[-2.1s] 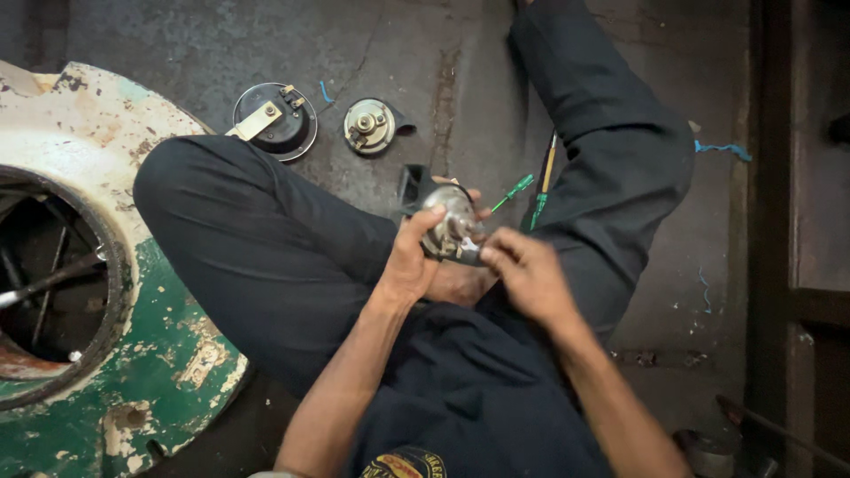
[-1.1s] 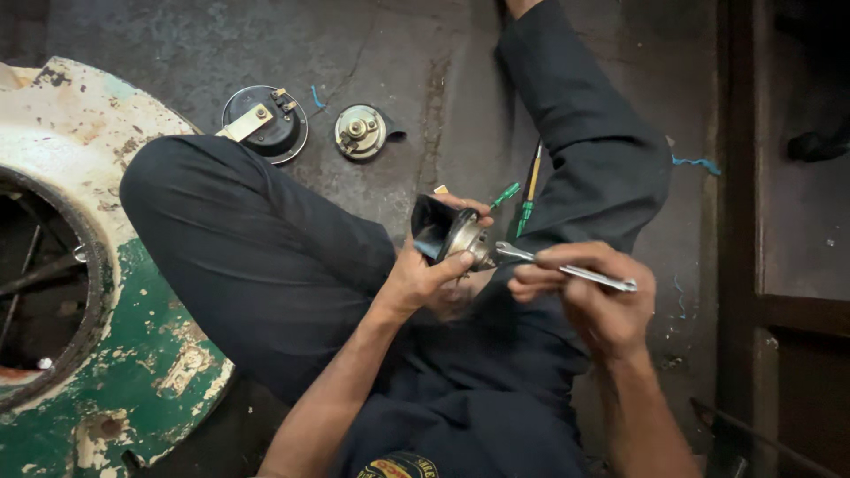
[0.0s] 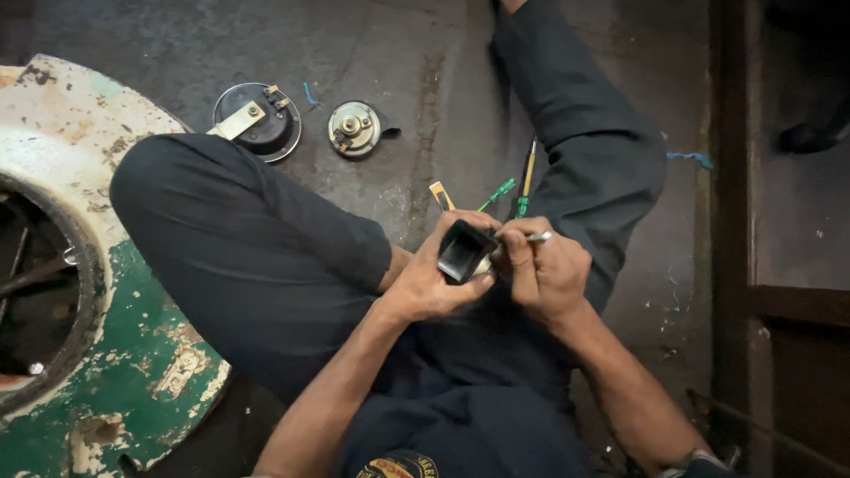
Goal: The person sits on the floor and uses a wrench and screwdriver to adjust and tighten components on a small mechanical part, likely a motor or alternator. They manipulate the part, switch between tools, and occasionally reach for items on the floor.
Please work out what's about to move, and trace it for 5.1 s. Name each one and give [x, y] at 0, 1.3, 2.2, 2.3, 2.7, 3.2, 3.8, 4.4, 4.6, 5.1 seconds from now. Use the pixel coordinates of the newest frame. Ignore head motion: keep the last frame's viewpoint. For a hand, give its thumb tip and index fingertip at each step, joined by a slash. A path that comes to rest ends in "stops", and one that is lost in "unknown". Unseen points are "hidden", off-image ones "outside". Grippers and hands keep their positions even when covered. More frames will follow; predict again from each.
silver and black snail horn: [469, 251] [468, 250] [435, 251] [437, 253] [443, 250] [436, 243] [442, 253] [445, 257] [449, 250] [452, 262]
small silver combination wrench: [523, 238] [551, 221] [496, 279] [495, 276] [497, 273] [472, 268] [495, 272] [488, 284] [487, 279] [506, 281]
left hand: [488, 279]/[481, 227] [480, 277]/[482, 229] [397, 206]/[450, 214] [399, 206]/[453, 214] [405, 205]/[455, 213] [384, 207]/[443, 199] [409, 208]/[457, 218] [414, 212]/[472, 222] [407, 210]/[458, 208] [419, 216]/[473, 223]
right hand: [510, 226]/[503, 233] [562, 205]/[536, 224] [498, 289]/[489, 280] [498, 279]/[493, 278] [494, 275]/[499, 269] [472, 278]/[466, 293] [503, 276]/[504, 271] [481, 282]/[482, 302] [489, 288]/[480, 310] [511, 285]/[520, 283]

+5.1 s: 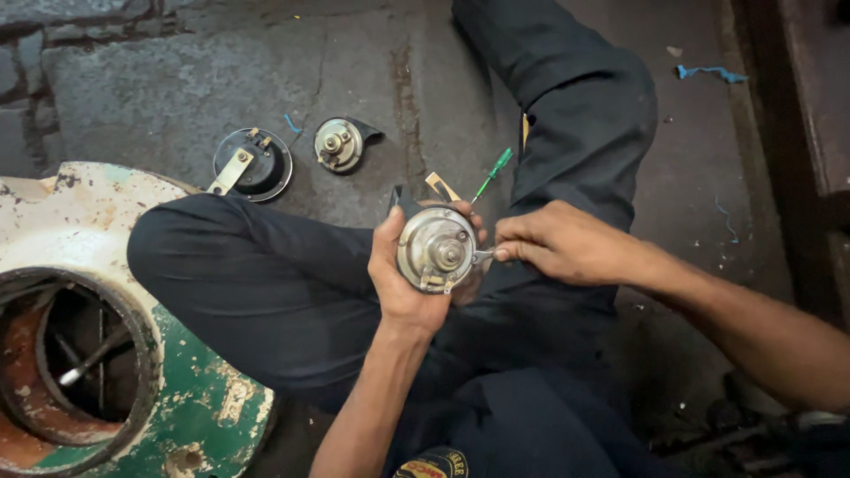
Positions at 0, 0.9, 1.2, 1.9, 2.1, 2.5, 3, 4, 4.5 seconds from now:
silver and black snail horn: [434, 247] [436, 249] [448, 249] [453, 259] [429, 251] [439, 259] [445, 252] [440, 253] [449, 266]
small silver combination wrench: [495, 252] [490, 292] [490, 281] [495, 301] [504, 297] [498, 294] [500, 271] [480, 288] [532, 309]
left hand: [392, 212]/[444, 205] [383, 216]/[434, 200] [401, 217]/[449, 202] [467, 274]/[436, 212] [423, 254]/[425, 213] [407, 243]/[441, 207] [428, 232]/[454, 210] [464, 254]/[422, 216] [483, 263]/[430, 222]
right hand: [499, 255]/[511, 251] [501, 294]/[502, 317] [495, 281]/[504, 300] [510, 288]/[502, 326] [505, 298]/[513, 325] [504, 302]/[510, 287] [497, 284]/[507, 282] [491, 291]/[474, 283] [554, 290]/[508, 310]

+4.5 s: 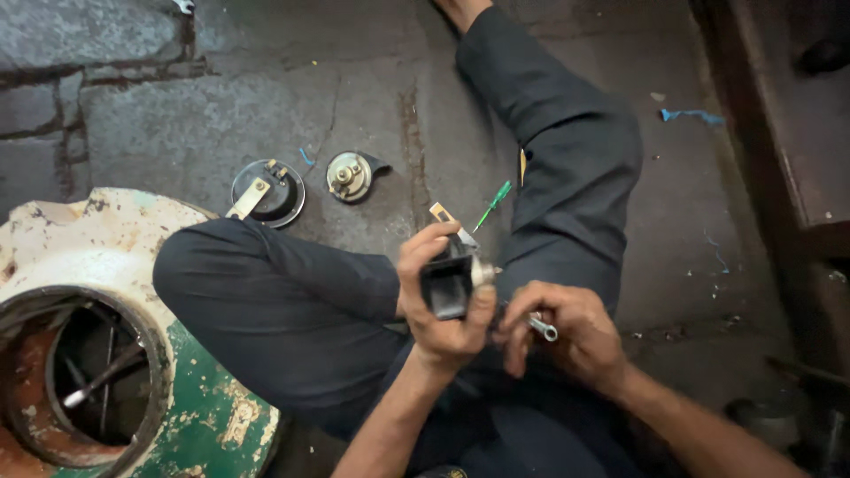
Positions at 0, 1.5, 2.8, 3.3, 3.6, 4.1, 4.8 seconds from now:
silver and black snail horn: [454, 280] [464, 271] [461, 270] [451, 261] [464, 269] [471, 272] [439, 266]
small silver combination wrench: [533, 321] [529, 281] [531, 301] [585, 306] [537, 304] [519, 297] [487, 310]
left hand: [485, 277]/[436, 239] [403, 243]/[458, 228] [438, 250]/[464, 229] [413, 230]/[458, 222] [418, 227]/[478, 223] [430, 230]/[492, 231] [407, 259]/[437, 225]
right hand: [553, 303]/[510, 323] [538, 269]/[519, 266] [510, 307]/[509, 291] [580, 297]/[571, 287] [557, 295]/[550, 271] [530, 297]/[528, 287] [502, 305]/[510, 316]

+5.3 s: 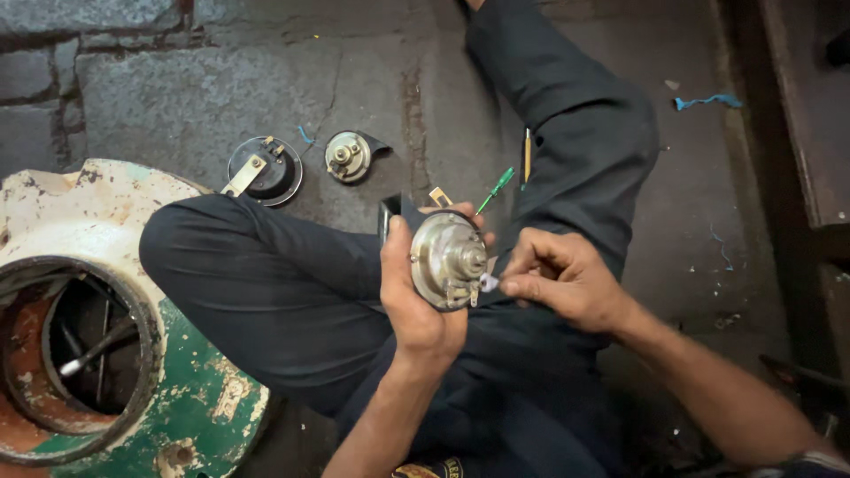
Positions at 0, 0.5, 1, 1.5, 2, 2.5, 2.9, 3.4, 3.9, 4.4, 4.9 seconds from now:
silver and black snail horn: [444, 258] [461, 266] [424, 245] [398, 238] [403, 241] [447, 261] [455, 265] [437, 249] [445, 248] [433, 252] [453, 256]
small silver combination wrench: [499, 283] [504, 291] [478, 285] [520, 288] [500, 290] [501, 269] [498, 283] [488, 280] [506, 282] [498, 289] [494, 274]
left hand: [390, 228]/[441, 216] [415, 225]/[480, 225] [398, 233]/[426, 204] [377, 226]/[397, 195] [351, 224]/[403, 198] [394, 230]/[445, 220] [408, 228]/[464, 221] [384, 230]/[439, 200] [406, 232]/[441, 195] [412, 252]/[424, 202] [491, 262]/[433, 213]
right hand: [508, 285]/[517, 284] [515, 293]/[532, 280] [489, 274]/[488, 293] [531, 278]/[515, 287] [509, 293]/[494, 291] [509, 269]/[522, 273] [505, 280]/[518, 275] [499, 278]/[499, 310] [515, 292]/[521, 276] [502, 299]/[509, 289] [507, 283]/[504, 282]

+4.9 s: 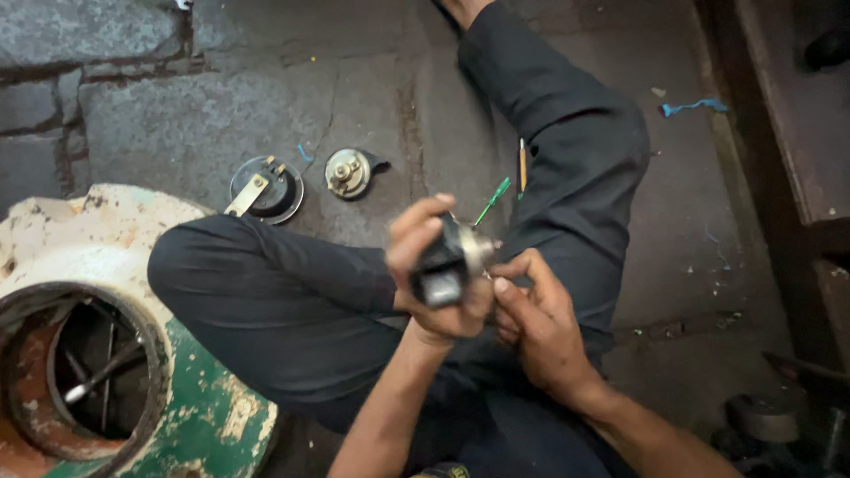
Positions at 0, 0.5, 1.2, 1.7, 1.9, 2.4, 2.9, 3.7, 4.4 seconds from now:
silver and black snail horn: [450, 260] [442, 257] [461, 273] [461, 277] [463, 283] [445, 269] [436, 263] [411, 261] [402, 269]
small silver combination wrench: [491, 278] [489, 283] [508, 284] [508, 289] [501, 307] [492, 301] [487, 298] [470, 291] [485, 280]
left hand: [488, 264]/[430, 219] [391, 228]/[449, 219] [423, 221]/[473, 236] [426, 231]/[477, 241] [426, 240]/[474, 249] [410, 237]/[448, 234] [419, 250]/[435, 225] [410, 272]/[383, 224] [429, 271]/[375, 238]
right hand: [504, 286]/[501, 286] [496, 294]/[498, 282] [532, 322]/[500, 295] [530, 318]/[497, 300] [518, 325]/[499, 309] [499, 316]/[498, 307] [496, 309]/[499, 304] [480, 295]/[480, 291] [502, 290]/[495, 286]

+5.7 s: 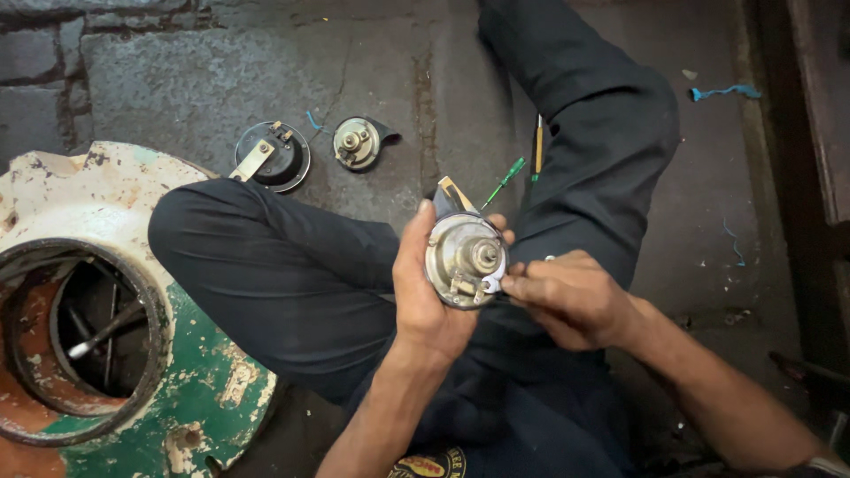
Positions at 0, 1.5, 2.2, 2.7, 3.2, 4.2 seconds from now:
silver and black snail horn: [464, 258] [442, 248] [440, 249] [421, 247] [411, 243] [396, 246]
small silver combination wrench: [513, 275] [496, 269] [490, 274] [481, 276] [476, 277] [469, 260]
left hand: [417, 209]/[478, 212] [391, 210]/[456, 205] [387, 217]/[453, 206] [379, 226]/[430, 205] [392, 237]/[392, 196] [394, 252]/[370, 207]
right hand: [519, 298]/[508, 286] [505, 286]/[499, 270] [504, 295]/[493, 278] [489, 290]/[492, 282] [484, 287]/[484, 276] [485, 270]/[477, 263]

